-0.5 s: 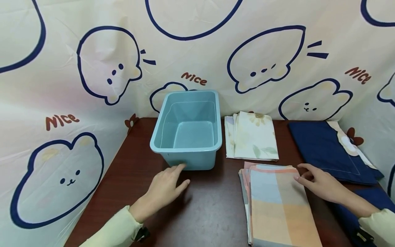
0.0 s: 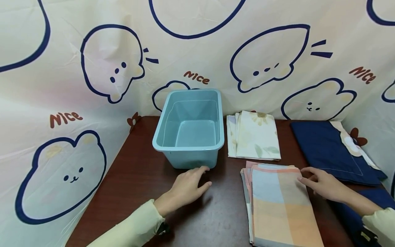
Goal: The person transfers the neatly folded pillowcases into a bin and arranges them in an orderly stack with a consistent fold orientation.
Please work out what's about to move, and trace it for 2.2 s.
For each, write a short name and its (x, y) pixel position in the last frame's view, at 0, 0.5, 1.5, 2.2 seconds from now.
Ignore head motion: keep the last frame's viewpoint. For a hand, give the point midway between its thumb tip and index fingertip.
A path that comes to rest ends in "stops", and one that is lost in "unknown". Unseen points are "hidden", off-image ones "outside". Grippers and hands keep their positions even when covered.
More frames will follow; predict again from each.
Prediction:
left hand: (207, 176) (226, 182) (241, 187) (250, 190)
right hand: (295, 174) (296, 176) (298, 188) (295, 193)

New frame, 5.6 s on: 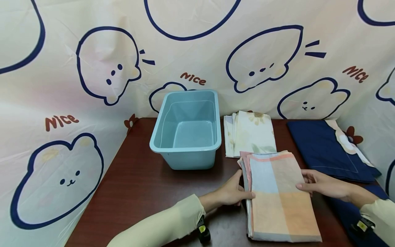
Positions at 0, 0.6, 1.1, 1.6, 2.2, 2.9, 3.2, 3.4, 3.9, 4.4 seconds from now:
folded pastel plaid pillowcase: (278, 194) (279, 190) (277, 185) (274, 178) (267, 169) (259, 158) (254, 155) (249, 153) (237, 149) (225, 144)
left hand: (244, 179) (243, 174) (240, 169) (240, 165) (232, 159) (225, 148) (221, 144) (217, 142) (207, 137) (195, 133)
right hand: (293, 184) (295, 180) (290, 173) (287, 165) (280, 157) (274, 148) (268, 143) (263, 140) (252, 136) (239, 131)

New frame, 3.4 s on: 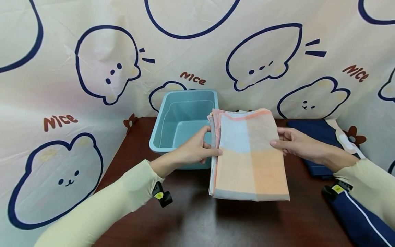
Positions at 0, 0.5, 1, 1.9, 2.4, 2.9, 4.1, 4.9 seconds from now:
folded pastel plaid pillowcase: (249, 152) (237, 148) (225, 144) (207, 132) (200, 125) (195, 116) (187, 111) (188, 121)
left hand: (216, 142) (206, 137) (194, 132) (179, 121) (173, 114) (170, 106) (168, 99) (168, 112)
right hand: (263, 140) (251, 136) (239, 130) (222, 119) (214, 112) (209, 104) (203, 102) (202, 113)

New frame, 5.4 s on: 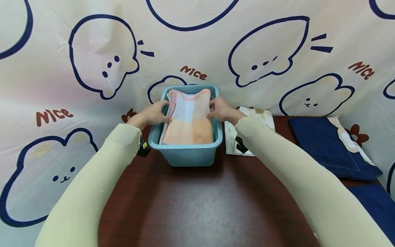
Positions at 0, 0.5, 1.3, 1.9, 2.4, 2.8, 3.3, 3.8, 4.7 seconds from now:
folded pastel plaid pillowcase: (188, 119) (188, 121) (197, 134) stops
left hand: (167, 111) (167, 112) (168, 115) (168, 114) (167, 112) (166, 112) (167, 112) (173, 113) (184, 123)
right hand: (203, 114) (203, 114) (201, 111) (203, 111) (204, 110) (205, 109) (213, 111) (226, 117) (244, 131)

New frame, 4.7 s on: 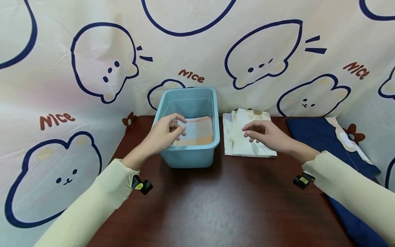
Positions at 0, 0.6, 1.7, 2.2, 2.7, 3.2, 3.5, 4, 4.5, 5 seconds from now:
left hand: (182, 125) (197, 133) (231, 143) (242, 151) (245, 152) (245, 151) (240, 149) (235, 147) stops
right hand: (240, 131) (250, 134) (260, 131) (262, 133) (265, 132) (267, 130) (270, 132) (274, 136) (271, 139) (269, 145)

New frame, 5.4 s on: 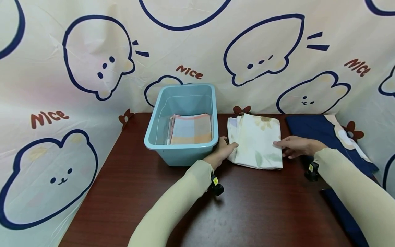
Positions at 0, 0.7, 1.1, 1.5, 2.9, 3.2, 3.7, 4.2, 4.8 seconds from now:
folded white floral pillowcase: (256, 141) (260, 150) (261, 151) (261, 151) (270, 149) (271, 148) (273, 146) (273, 142) (271, 139)
left hand: (228, 141) (236, 152) (235, 151) (235, 151) (242, 148) (242, 147) (243, 144) (242, 141) (238, 139)
right hand: (271, 148) (275, 150) (275, 152) (275, 151) (282, 142) (284, 141) (285, 138) (287, 132) (285, 129)

